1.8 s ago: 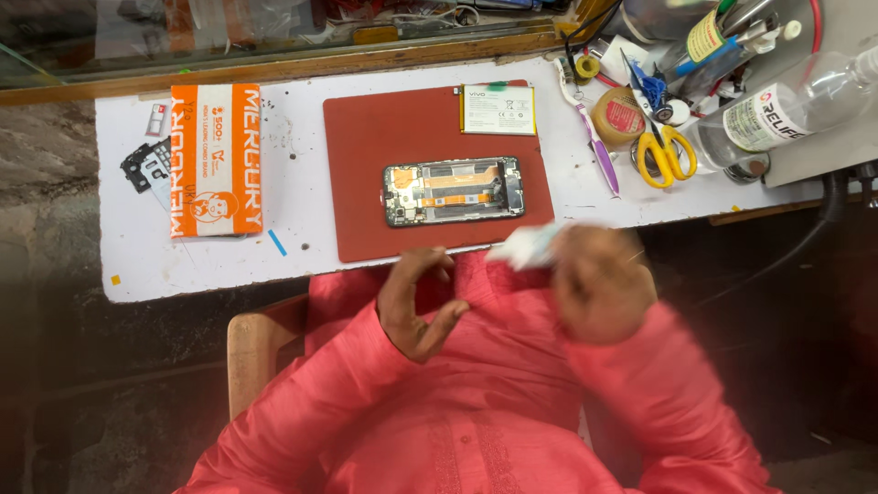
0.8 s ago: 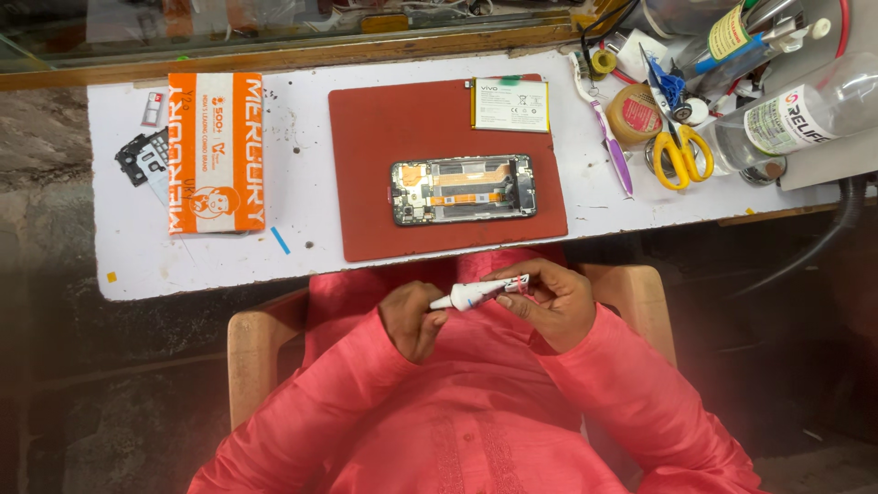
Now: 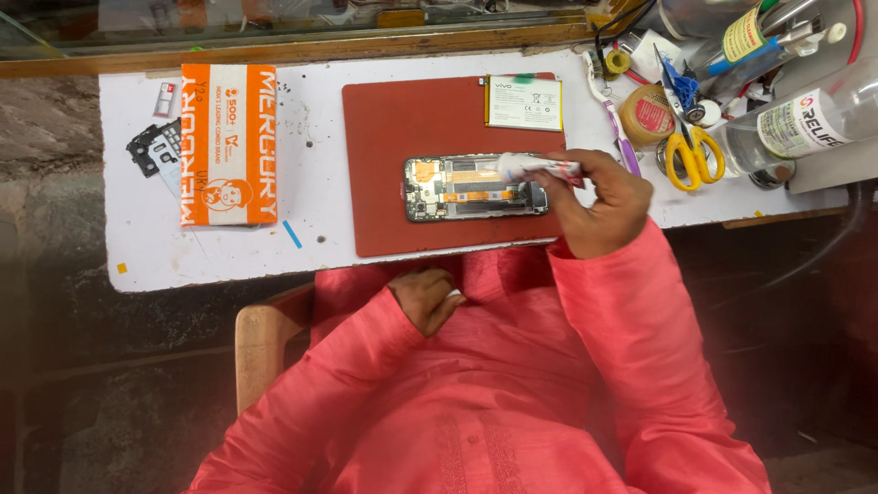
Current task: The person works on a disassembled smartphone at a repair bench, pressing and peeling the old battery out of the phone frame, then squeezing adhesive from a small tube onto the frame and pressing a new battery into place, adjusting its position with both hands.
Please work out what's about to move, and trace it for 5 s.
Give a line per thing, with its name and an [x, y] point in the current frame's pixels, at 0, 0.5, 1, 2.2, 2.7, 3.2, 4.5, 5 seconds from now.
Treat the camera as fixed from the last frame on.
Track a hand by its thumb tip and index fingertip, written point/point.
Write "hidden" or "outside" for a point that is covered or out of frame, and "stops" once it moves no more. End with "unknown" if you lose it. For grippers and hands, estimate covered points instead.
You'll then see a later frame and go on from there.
white adhesive tube: [535, 167] [510, 164] [507, 163] [558, 160] [546, 163] [556, 185] [559, 203] [555, 207]
right hand: [541, 171]/[549, 157] [521, 166]/[528, 152] [511, 165]/[522, 150] [561, 162]/[575, 145] [551, 166]/[562, 150] [564, 192]/[575, 171] [564, 207]/[577, 188] [558, 210]/[571, 194]

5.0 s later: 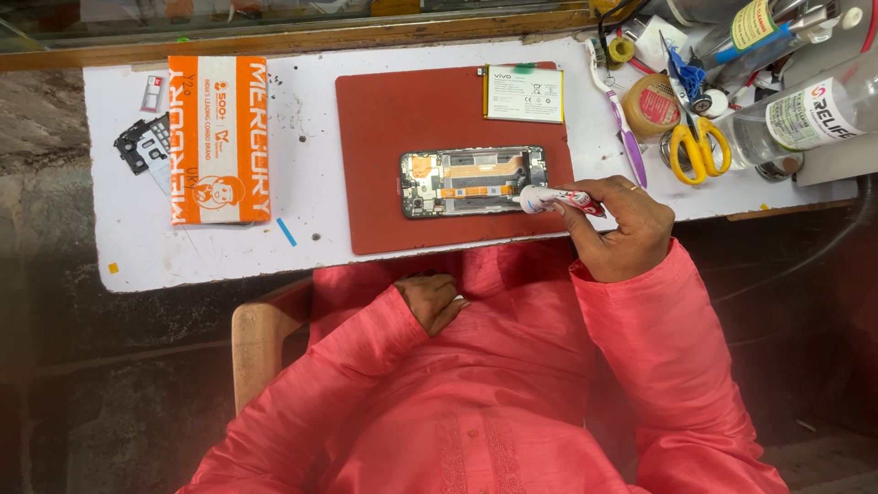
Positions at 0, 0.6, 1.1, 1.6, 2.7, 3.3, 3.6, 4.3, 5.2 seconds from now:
white adhesive tube: [556, 200] [549, 199] [550, 187] [491, 263] [480, 268] [469, 261] [468, 264] [472, 273] [472, 274]
small white tube cap: [458, 298] [458, 297] [461, 293] [467, 303] [510, 260] [553, 232] [541, 237] [516, 223] [512, 221]
left hand: [465, 304]/[452, 301] [465, 302]/[453, 299] [467, 298]/[454, 296] [469, 312]/[488, 291] [475, 267]/[488, 272] [477, 266]/[463, 215] [468, 257]/[476, 218] [483, 269]/[491, 228] [484, 269]/[490, 232]
right hand: [559, 203]/[572, 187] [552, 201]/[561, 185] [571, 192]/[561, 175] [498, 281]/[509, 258] [514, 265]/[520, 248] [551, 243]/[563, 236] [545, 246]/[552, 232] [524, 234]/[533, 207] [519, 232]/[524, 206]

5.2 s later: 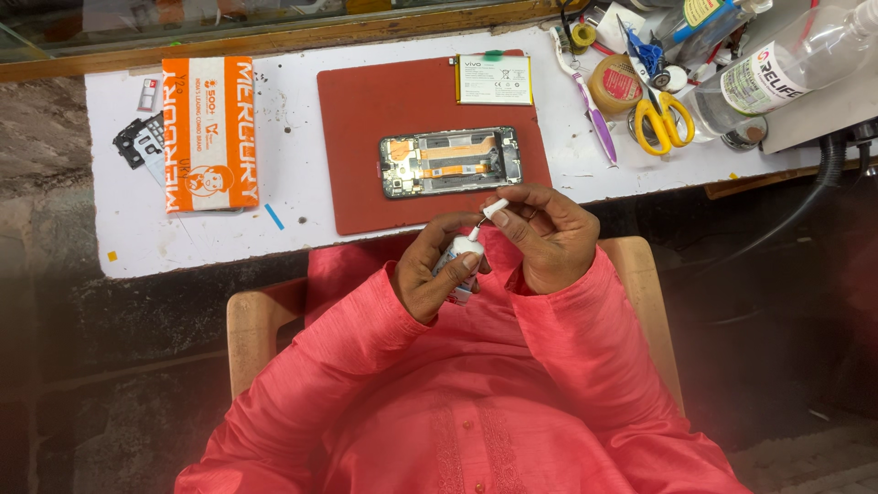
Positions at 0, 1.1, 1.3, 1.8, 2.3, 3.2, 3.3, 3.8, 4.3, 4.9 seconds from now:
white adhesive tube: [461, 262] [460, 264] [453, 258] [434, 249] [438, 254] [652, 85] [682, 63] [675, 73] stops
small white tube cap: [495, 207] [480, 214] [465, 222] [469, 232] [539, 159] [669, 23] [698, 6] [677, 21] [658, 34] [658, 34]
left hand: [471, 255]/[477, 220] [465, 254]/[471, 227] [462, 247]/[453, 216] [461, 258]/[449, 193] [461, 269]/[454, 192] [433, 211]/[378, 142] [422, 205]/[371, 129] stops
right hand: [503, 217]/[506, 191] [486, 220]/[481, 201] [471, 226]/[466, 207] [455, 239]/[471, 233] [464, 240]/[475, 240] [638, 117]/[667, 70] [673, 86]/[690, 45] [590, 66]/[607, 38] [556, 76]/[565, 56] [518, 94]/[512, 72]

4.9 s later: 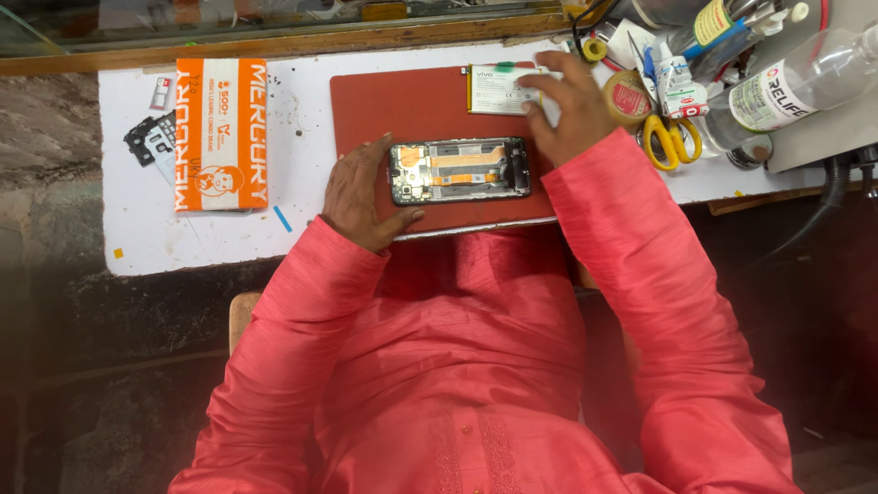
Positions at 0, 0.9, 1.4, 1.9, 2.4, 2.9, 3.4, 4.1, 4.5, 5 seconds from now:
white phone battery with green tab: [505, 89] [505, 89] [505, 89] [505, 89] [505, 89] [505, 89] [506, 91] [494, 103] stops
right hand: [526, 104]/[520, 83] [525, 135]/[496, 114] [546, 90]/[517, 73] [537, 96]/[508, 78] [541, 90]/[509, 70] [545, 92]/[514, 87] [505, 75]/[510, 33] [492, 75]/[483, 68] [494, 91]/[481, 77] [501, 96]/[483, 81]

